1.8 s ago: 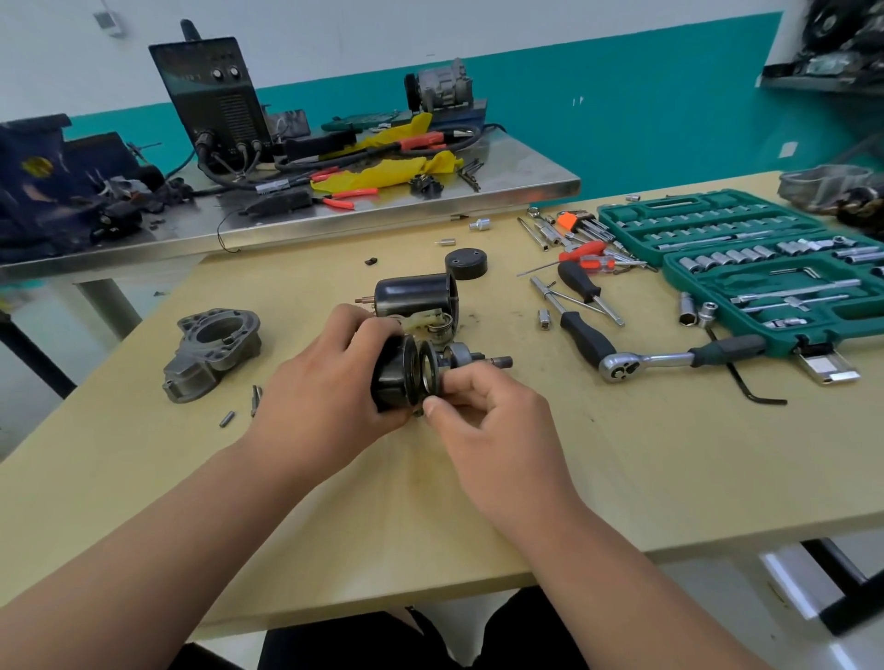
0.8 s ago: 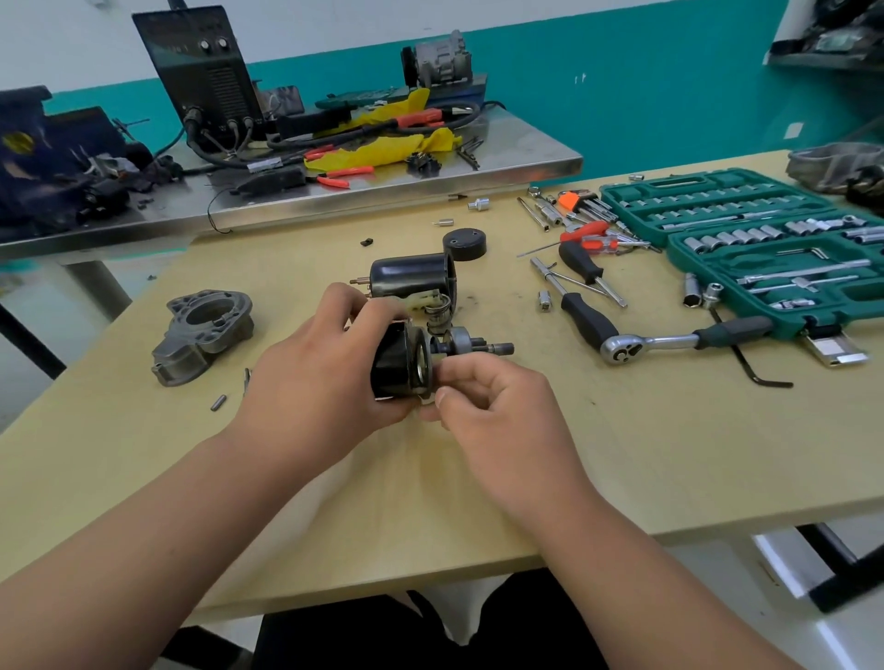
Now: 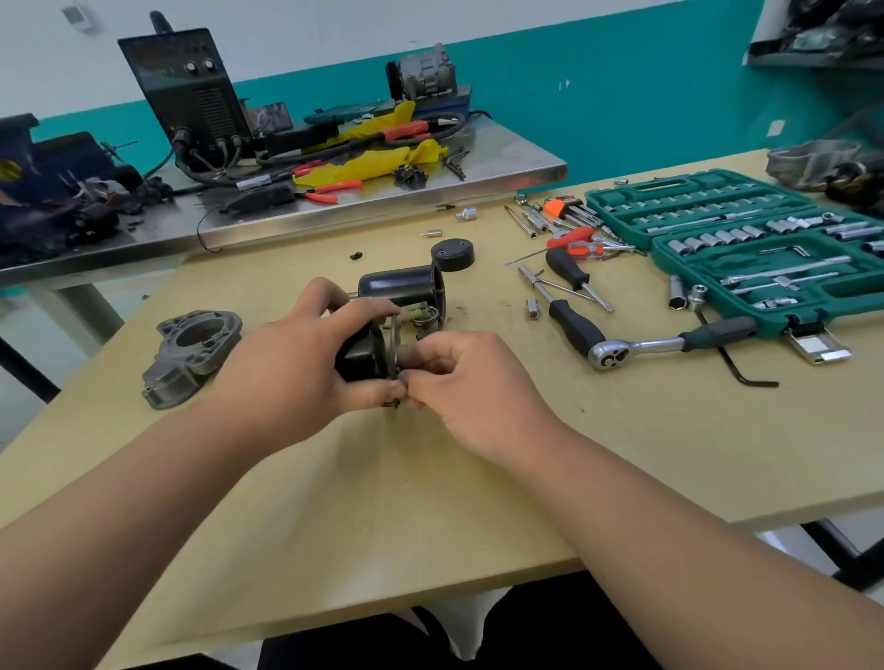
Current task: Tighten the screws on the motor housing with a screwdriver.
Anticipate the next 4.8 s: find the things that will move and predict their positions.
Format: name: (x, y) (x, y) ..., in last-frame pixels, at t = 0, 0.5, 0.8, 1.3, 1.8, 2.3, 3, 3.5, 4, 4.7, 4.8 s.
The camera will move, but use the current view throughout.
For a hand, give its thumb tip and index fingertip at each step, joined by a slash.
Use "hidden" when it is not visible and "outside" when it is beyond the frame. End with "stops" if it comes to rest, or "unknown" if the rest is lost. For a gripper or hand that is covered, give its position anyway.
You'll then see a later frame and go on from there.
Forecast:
black cylindrical solenoid: (360, 354) (364, 350) (368, 357) (370, 365) (356, 382) (357, 353) (373, 354) (382, 351) (378, 351) (381, 329) (377, 327)
left hand: (408, 388)/(395, 305) (399, 393)/(412, 301) (403, 397)/(400, 316) (397, 416)/(381, 324) (394, 418)/(353, 342) (394, 398)/(366, 313) (403, 390)/(396, 315) (403, 381)/(395, 327) (409, 379)/(412, 315) (417, 353)/(417, 302) (413, 349)/(414, 300)
right hand: (399, 375)/(390, 371) (399, 363)/(386, 362) (405, 365)/(394, 374) (409, 373)/(404, 393) (403, 371)/(397, 386) (398, 364)/(389, 375) (406, 358)/(400, 386) (407, 348)/(405, 390) (410, 361)/(393, 375) (403, 354)/(390, 364) (402, 355)/(393, 366)

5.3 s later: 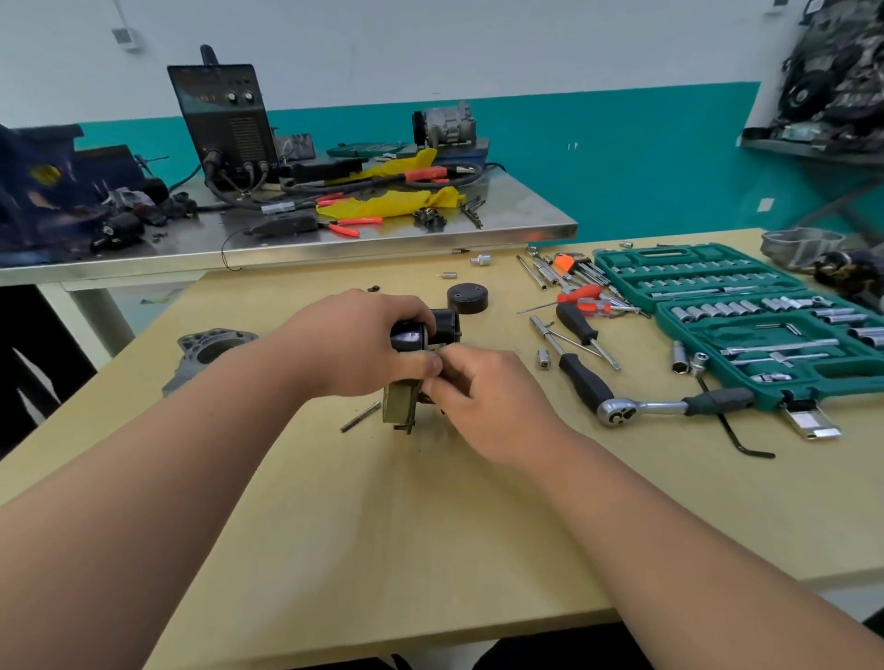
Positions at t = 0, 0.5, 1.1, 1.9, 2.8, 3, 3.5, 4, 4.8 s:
black cylindrical solenoid: (406, 336) (375, 315) (377, 312) (386, 309) (375, 313) (377, 311) (379, 312) (379, 311) (372, 311)
pinion shaft with metal mounting plate: (410, 395) (400, 382) (398, 383) (402, 382) (397, 384) (397, 384) (399, 384) (398, 383) (412, 377)
screwdriver with red and clear handle: (593, 307) (593, 307) (593, 307) (593, 307) (593, 307) (593, 307) (593, 307) (593, 307) (541, 245)
left hand: (442, 358)/(438, 332) (407, 323)/(408, 324) (405, 318)/(404, 321) (417, 317)/(415, 320) (405, 318)/(407, 321) (406, 318)/(410, 320) (409, 318)/(413, 322) (408, 318)/(412, 322) (399, 318)/(403, 323)
right hand: (423, 375)/(424, 387) (401, 350)/(399, 363) (399, 341)/(403, 365) (407, 346)/(411, 364) (399, 347)/(394, 365) (398, 344)/(399, 357) (402, 342)/(407, 366) (403, 351)/(405, 372) (522, 258)/(531, 223)

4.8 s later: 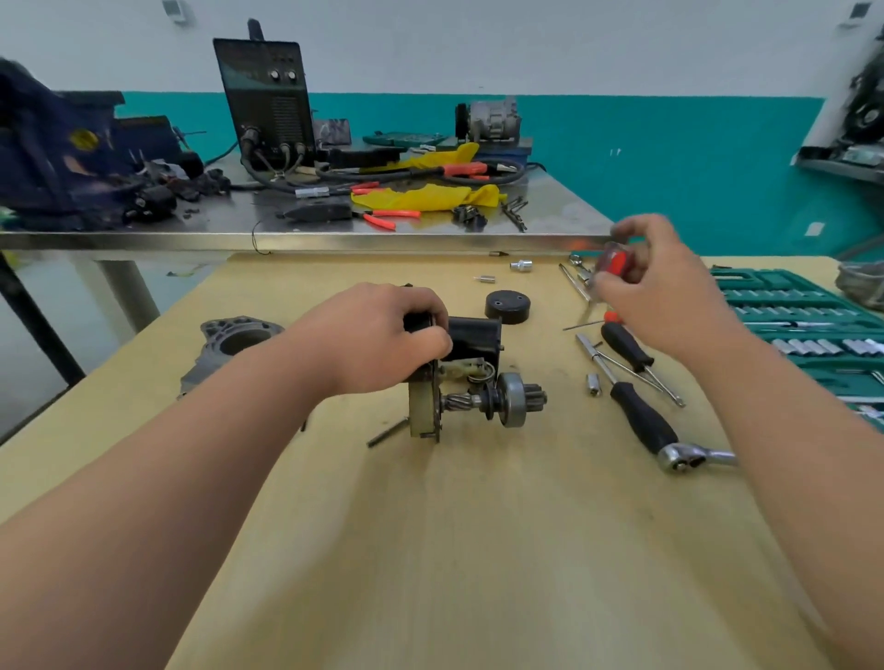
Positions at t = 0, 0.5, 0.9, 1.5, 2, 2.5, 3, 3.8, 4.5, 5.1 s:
screwdriver with red and clear handle: (613, 263) (518, 358) (511, 355) (511, 377) (512, 373) (514, 376) (520, 387) (521, 382) (521, 390) (517, 384)
right hand: (586, 275)/(601, 236) (513, 351)/(516, 330) (509, 348)/(512, 330) (509, 332)/(495, 364) (512, 365)/(502, 355) (521, 340)/(510, 337) (525, 331)/(505, 363) (526, 334)/(535, 390) (519, 340)/(522, 411) (525, 338)/(521, 413)

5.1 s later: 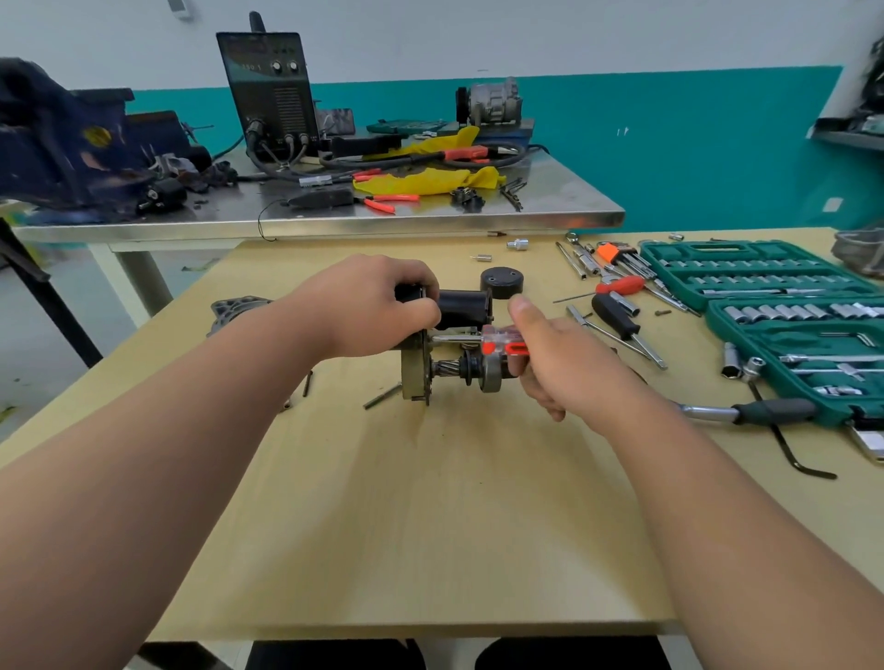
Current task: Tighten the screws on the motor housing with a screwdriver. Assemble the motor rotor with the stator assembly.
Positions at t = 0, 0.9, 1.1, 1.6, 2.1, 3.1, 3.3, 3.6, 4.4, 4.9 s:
black cylindrical solenoid: (407, 293) (411, 294) (407, 293) (409, 298) (417, 300) (415, 302) (402, 323) (366, 378) (327, 397) (356, 443)
pinion shaft with metal mounting plate: (442, 367) (445, 369) (442, 368) (442, 370) (443, 374) (442, 372) (443, 381) (432, 388) (395, 377) (437, 426)
screwdriver with red and clear handle: (497, 341) (501, 337) (496, 340) (490, 339) (498, 345) (494, 345) (528, 321) (562, 352) hidden hidden
fork lever with spring plunger: hidden hidden hidden hidden hidden hidden (460, 341) (460, 341) (417, 334) (502, 339)
left hand: (437, 304)/(444, 307) (440, 306)/(446, 308) (435, 306)/(441, 308) (436, 303)/(440, 305) (437, 302)/(444, 303) (430, 298)/(434, 298) (422, 320)/(431, 312) (381, 373)/(391, 345) (340, 395)/(360, 362) (376, 455)/(377, 422)
right hand: (505, 300)/(505, 372) (511, 324)/(494, 335) (503, 330)/(483, 335) (498, 320)/(486, 351) (473, 357)/(468, 335) (462, 335)/(456, 346) (515, 314)/(508, 325) (552, 345)/(570, 353) (461, 362)/(435, 321) (500, 349)/(499, 323)

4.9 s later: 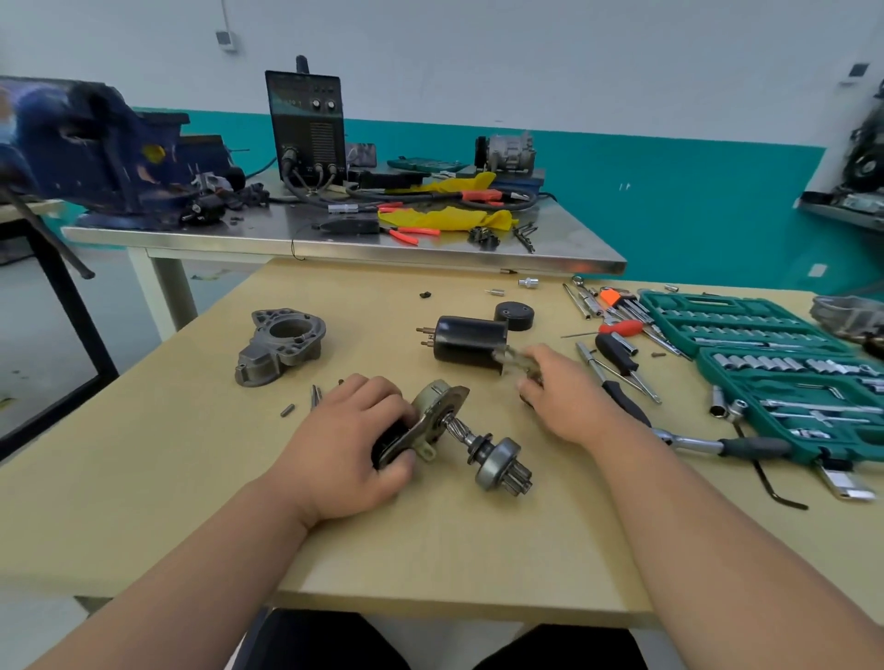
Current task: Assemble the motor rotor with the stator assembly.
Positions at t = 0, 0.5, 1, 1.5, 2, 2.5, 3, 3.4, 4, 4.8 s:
black cylindrical solenoid: (389, 443) (421, 451) (440, 432) (454, 426) (464, 434) (473, 456) (475, 456) (477, 455) (490, 446) (512, 400)
pinion shaft with metal mounting plate: (461, 434) (499, 402) (473, 325) (395, 334) (418, 342) (424, 353) (426, 368) (421, 378) (448, 364) (478, 333)
fork lever with spring plunger: (521, 363) (568, 366) (559, 370) (459, 337) (468, 365) (477, 382) (494, 396) (493, 413) (505, 388) (522, 344)
left hand: (408, 455)/(407, 427) (502, 396)/(479, 349) (470, 335)/(454, 353) (409, 333)/(405, 355) (454, 339)/(421, 328) (443, 341)/(417, 313) (460, 367)/(432, 319) (443, 376)/(440, 335) (405, 319)/(431, 312) (279, 404)/(279, 398)
right hand: (514, 373)/(514, 350) (561, 345)/(542, 357) (556, 348)/(536, 355) (448, 342)/(448, 337) (446, 322)/(456, 301) (472, 348)/(467, 342) (443, 482)/(475, 354) (443, 454)/(466, 367) (464, 402)/(491, 364) (489, 364)/(514, 327)

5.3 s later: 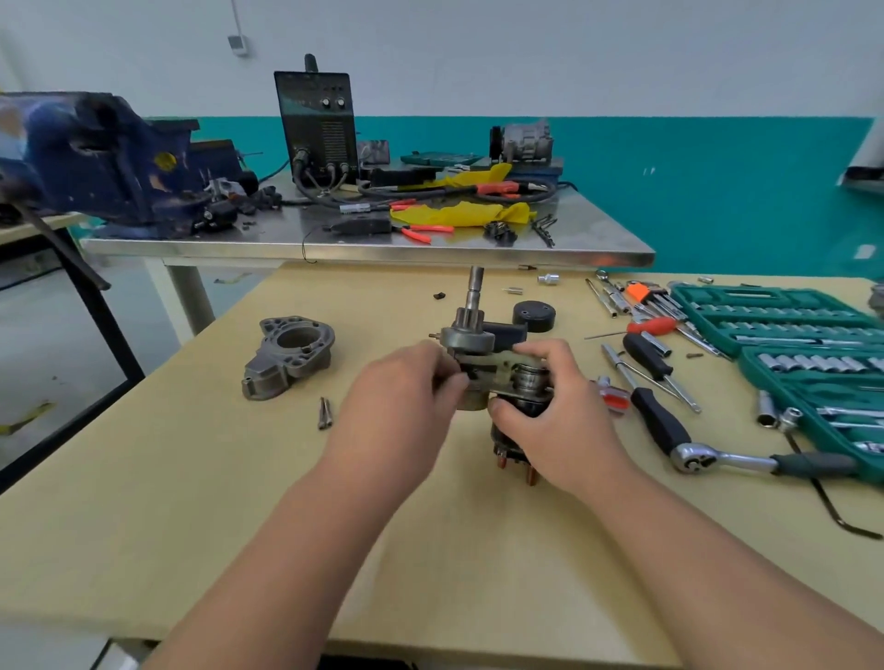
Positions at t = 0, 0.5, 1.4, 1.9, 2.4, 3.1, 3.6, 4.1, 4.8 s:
black cylindrical solenoid: (518, 428) (523, 408) (511, 416) (512, 422) (516, 419) (508, 420) (521, 420) stops
pinion shaft with metal mounting plate: (470, 355) (466, 329) (452, 339) (450, 425) (446, 410) (436, 412) (443, 411) (438, 411) (442, 405)
fork lever with spring plunger: (522, 370) (524, 375) (514, 384) (508, 392) (511, 389) (498, 390) (509, 389) stops
left hand: (464, 365)/(462, 374) (494, 353)/(491, 366) (487, 362)/(485, 368) (492, 380)/(486, 350) (501, 399)/(481, 377) (481, 398)/(465, 381) (490, 390)/(481, 373) (483, 393)/(473, 377) (491, 384)/(481, 371)
right hand: (482, 402)/(510, 347) (476, 407)/(507, 354) (469, 412)/(496, 355) (475, 428)/(486, 372) (479, 425)/(484, 369) (471, 423)/(463, 364) (484, 426)/(478, 366) (478, 427)/(481, 366) (482, 418)/(484, 363)

